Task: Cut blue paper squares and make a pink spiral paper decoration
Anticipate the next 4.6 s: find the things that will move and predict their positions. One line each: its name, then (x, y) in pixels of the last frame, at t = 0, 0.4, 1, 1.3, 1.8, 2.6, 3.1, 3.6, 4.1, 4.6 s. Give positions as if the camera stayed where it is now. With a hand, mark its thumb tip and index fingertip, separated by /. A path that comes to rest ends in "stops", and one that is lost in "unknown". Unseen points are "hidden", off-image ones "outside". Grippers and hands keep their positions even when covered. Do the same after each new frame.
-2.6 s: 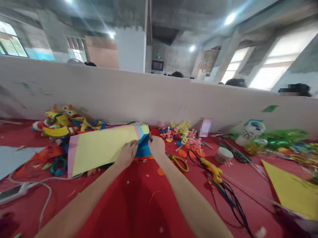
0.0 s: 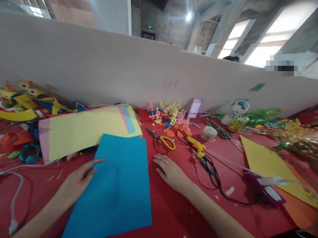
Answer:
blue paper sheet: (118, 185) (121, 170) (127, 165) (131, 166) (126, 180) (124, 180) (124, 179) (124, 179) (124, 179) (126, 177)
left hand: (99, 167)/(104, 159) (102, 160)/(107, 153) (91, 196)/(114, 172) (108, 176)/(109, 181) (106, 182)/(103, 185) (100, 179)/(106, 172) (101, 176)/(106, 168) (101, 176)/(106, 167) (104, 176)/(106, 167) (114, 181)/(108, 168)
right hand: (158, 168)/(152, 160) (144, 200)/(139, 179) (148, 175)/(149, 178) (159, 165)/(150, 169) (150, 171)/(151, 159) (146, 167)/(143, 161) stops

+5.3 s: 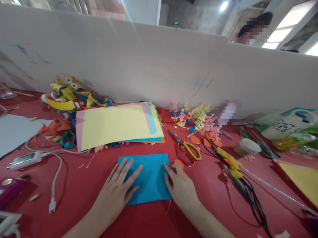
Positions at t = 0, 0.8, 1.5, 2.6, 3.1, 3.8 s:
left hand: (137, 186)/(139, 166) (143, 223)/(158, 196) (142, 225)/(159, 206) (103, 227)/(120, 209) (100, 233)/(118, 216) (126, 184)/(126, 155)
right hand: (168, 172)/(164, 163) (159, 206)/(153, 187) (183, 202)/(174, 200) (184, 200)/(175, 198) (184, 200)/(174, 198) (161, 176)/(158, 159)

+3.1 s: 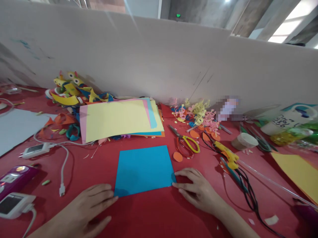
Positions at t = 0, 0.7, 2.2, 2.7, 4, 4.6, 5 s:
blue paper sheet: (145, 170) (145, 170) (162, 137) (154, 125) (132, 120) (132, 118) (134, 120)
scissors with yellow and red handles: (185, 140) (185, 140) (185, 140) (185, 140) (174, 144) (162, 151) (163, 149)
left hand: (105, 214)/(121, 199) (128, 173)/(127, 147) (143, 131)/(148, 130) (138, 129)/(137, 123) (124, 122)/(123, 117) (128, 122)/(126, 117) (131, 123)/(129, 117)
right hand: (182, 188)/(172, 186) (161, 167)/(157, 151) (180, 130)/(179, 131) (192, 126)/(188, 127) (178, 138)/(169, 154) (163, 144)/(155, 164) (163, 144)/(156, 162)

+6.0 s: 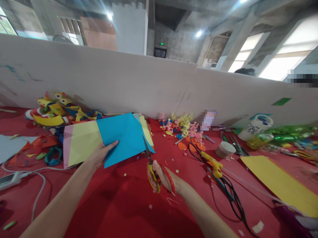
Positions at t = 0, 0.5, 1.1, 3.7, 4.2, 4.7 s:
blue paper sheet: (124, 138) (124, 137) (124, 138) (129, 142) stops
scissors with yellow and red handles: (153, 165) (153, 165) (154, 165) (160, 162) stops
left hand: (121, 141)/(119, 136) (120, 141)/(120, 136) (120, 141)/(120, 136) (126, 143)/(127, 138) stops
right hand: (153, 160)/(147, 181) (153, 160)/(148, 180) (153, 160)/(148, 177) (158, 157)/(158, 174) (157, 158)/(160, 175) (157, 158)/(157, 175)

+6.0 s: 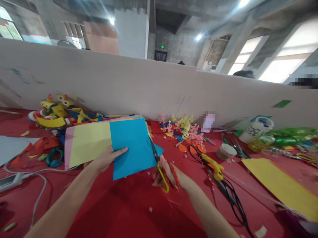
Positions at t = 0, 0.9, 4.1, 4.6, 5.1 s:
blue paper sheet: (132, 147) (136, 149) (117, 191) (118, 201) (114, 200)
scissors with yellow and red handles: (160, 165) (164, 163) (155, 188) (153, 189) (152, 187)
left hand: (129, 146)/(130, 142) (132, 149)/(132, 139) (112, 164)/(124, 143) (115, 175)/(131, 152) (113, 172)/(128, 150)
right hand: (158, 155)/(155, 179) (162, 157)/(161, 176) (154, 192)/(161, 201) (152, 196)/(160, 204) (150, 192)/(158, 201)

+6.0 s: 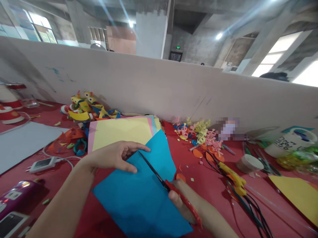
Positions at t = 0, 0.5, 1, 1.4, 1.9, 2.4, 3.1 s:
blue paper sheet: (142, 195) (138, 196) (136, 196) (126, 173) (121, 161) (158, 150) (164, 153)
scissors with yellow and red handles: (168, 186) (167, 185) (183, 167) (190, 159) (190, 158) (200, 164) (200, 164)
blue paper half-sheet offcut: hidden hidden hidden (144, 142) (145, 131) stops
left hand: (138, 172)/(151, 151) (139, 173)/(154, 152) (138, 170)/(151, 150) (122, 149)/(128, 135) (118, 156)/(128, 138) (142, 133)/(141, 131) (162, 150)/(161, 145)
right hand: (169, 193)/(159, 194) (167, 193)/(153, 185) unknown

